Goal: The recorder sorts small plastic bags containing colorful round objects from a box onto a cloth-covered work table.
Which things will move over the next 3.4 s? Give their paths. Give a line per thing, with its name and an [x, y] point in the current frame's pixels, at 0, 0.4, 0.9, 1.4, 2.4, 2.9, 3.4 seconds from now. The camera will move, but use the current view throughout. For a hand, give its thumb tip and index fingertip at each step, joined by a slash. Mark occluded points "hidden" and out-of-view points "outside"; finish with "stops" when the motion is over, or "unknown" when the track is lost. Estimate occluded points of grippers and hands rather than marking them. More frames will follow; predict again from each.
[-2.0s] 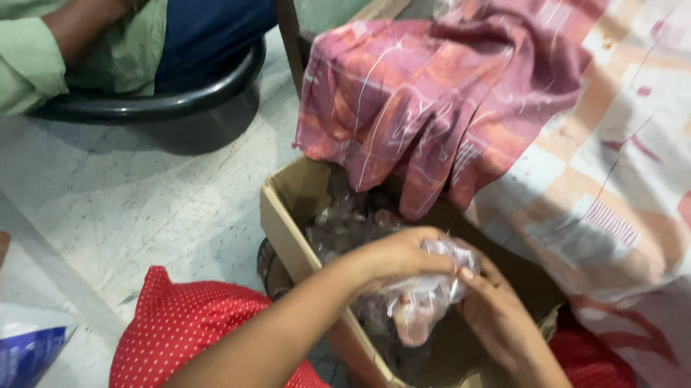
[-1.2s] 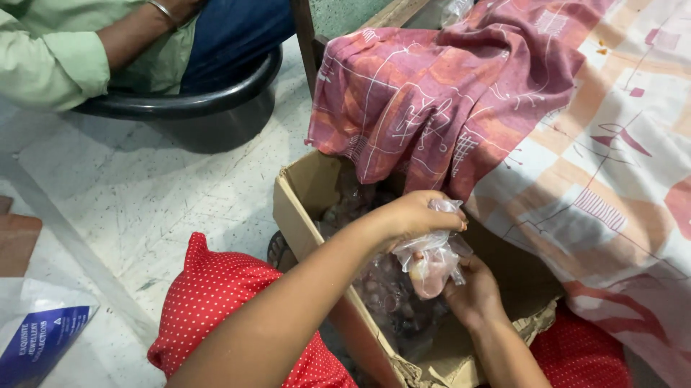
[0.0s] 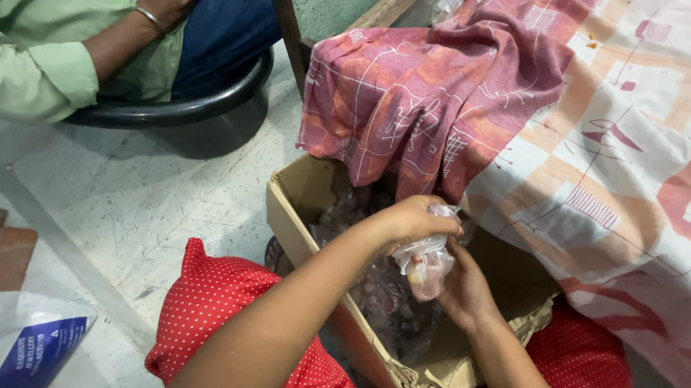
small clear bags of pink stones: [425, 260] [423, 258] [431, 258] [431, 260] [431, 259] [431, 257] [426, 237]
left hand: [460, 230]/[455, 226] [466, 234]/[461, 227] [476, 231]/[472, 229] [478, 232]/[475, 227] [475, 233]/[469, 229] [476, 231]/[472, 226] [469, 205]/[466, 201]

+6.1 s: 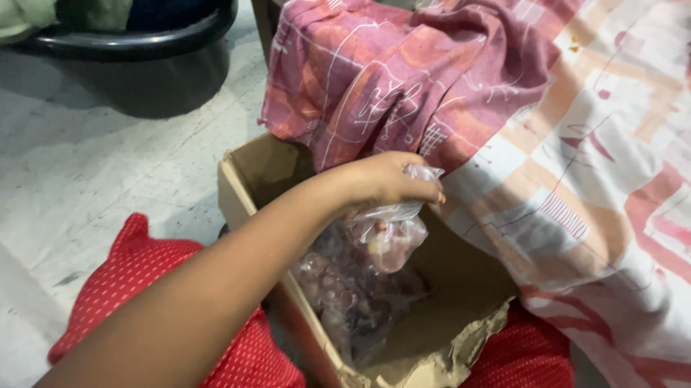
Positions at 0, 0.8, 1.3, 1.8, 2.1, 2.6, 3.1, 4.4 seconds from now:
small clear bags of pink stones: [390, 232] [398, 238] [388, 235] [381, 249] [382, 254] [376, 260] [379, 263] [377, 245]
left hand: [442, 199]/[435, 198] [441, 202]/[436, 203] [430, 204]/[427, 201] [416, 221]/[413, 217] [410, 208]/[403, 204] [411, 208]/[404, 201] [368, 250]/[380, 235] [366, 245]/[376, 225]

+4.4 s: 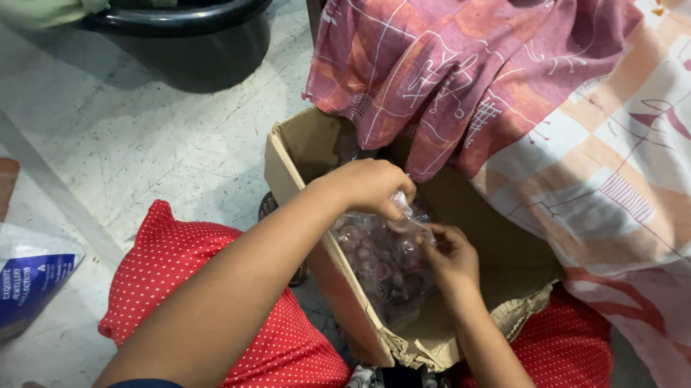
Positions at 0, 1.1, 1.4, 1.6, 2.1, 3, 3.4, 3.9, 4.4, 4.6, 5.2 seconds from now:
left hand: [395, 224]/[405, 204] [374, 215]/[389, 198] [381, 220]/[396, 201] [382, 220]/[399, 200] [388, 227]/[400, 208] [391, 229]/[405, 211] [393, 237]/[398, 221] [398, 241]/[401, 221] [395, 239]/[404, 219] [392, 237]/[403, 214] [389, 224]/[401, 204]
right hand: [418, 237]/[422, 227] [420, 236]/[422, 236] [410, 242]/[412, 239] [410, 243]/[412, 239] [409, 247]/[412, 240] [410, 246]/[415, 238] [413, 244]/[418, 237] [408, 247]/[414, 237] [409, 245]/[413, 233] [409, 249]/[410, 235] [410, 248]/[412, 240]

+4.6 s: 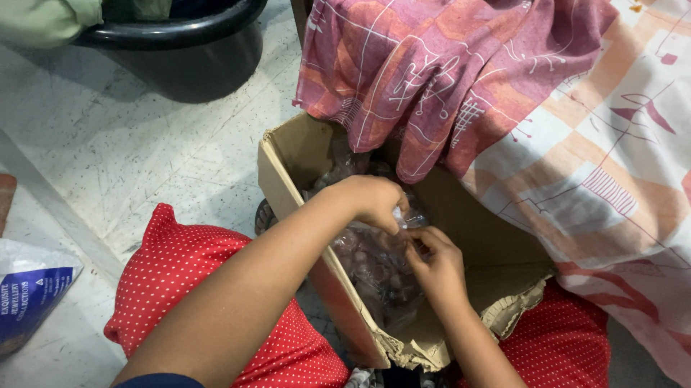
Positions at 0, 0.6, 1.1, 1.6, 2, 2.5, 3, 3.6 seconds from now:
small clear bags of pink stones: [403, 227] [403, 225] [395, 225] [379, 222] [415, 246] [427, 241] [433, 232] [403, 234]
left hand: [389, 237]/[400, 214] [387, 224]/[398, 204] [391, 213]/[397, 190] [414, 217]/[393, 206] [446, 216]/[430, 223] [428, 218]/[420, 226] [426, 221]/[444, 170] [385, 198]/[391, 190]
right hand: [407, 248]/[407, 235] [408, 248]/[410, 240] [393, 270]/[393, 258] [405, 245]/[396, 236] [435, 224]/[416, 220] [451, 226]/[435, 223] [466, 224]/[454, 218] [473, 233]/[470, 224]

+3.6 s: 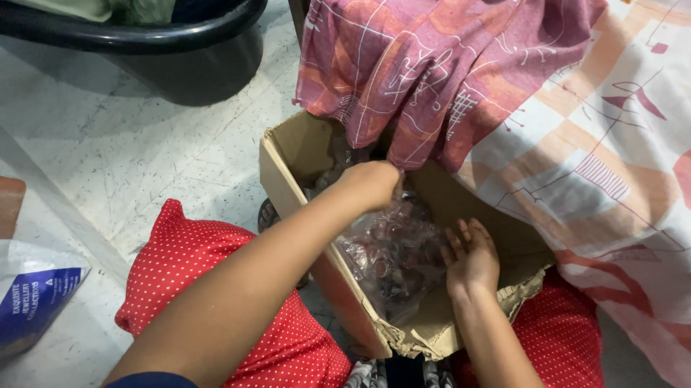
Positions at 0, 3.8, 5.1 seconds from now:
left hand: [386, 194]/[392, 185] outside outside

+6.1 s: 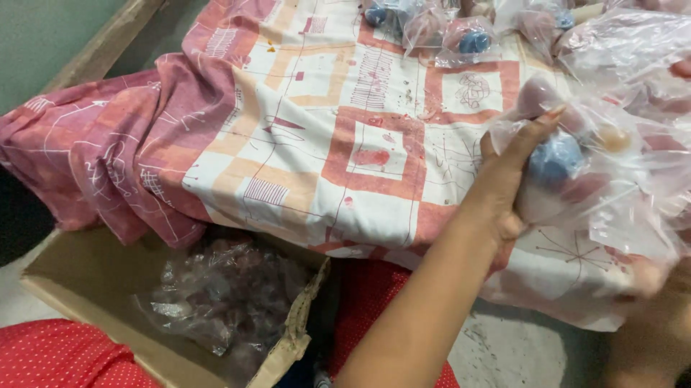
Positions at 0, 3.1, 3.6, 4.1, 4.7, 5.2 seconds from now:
bunch of clear bags of multicolored stones: [578, 162] outside outside [53, 267] [65, 263] [54, 264]
single clear bag of pale pink stones: hidden hidden [375, 310] [256, 319] [248, 326] [249, 325]
left hand: [551, 125]/[512, 128] outside outside outside outside/[6, 220] outside

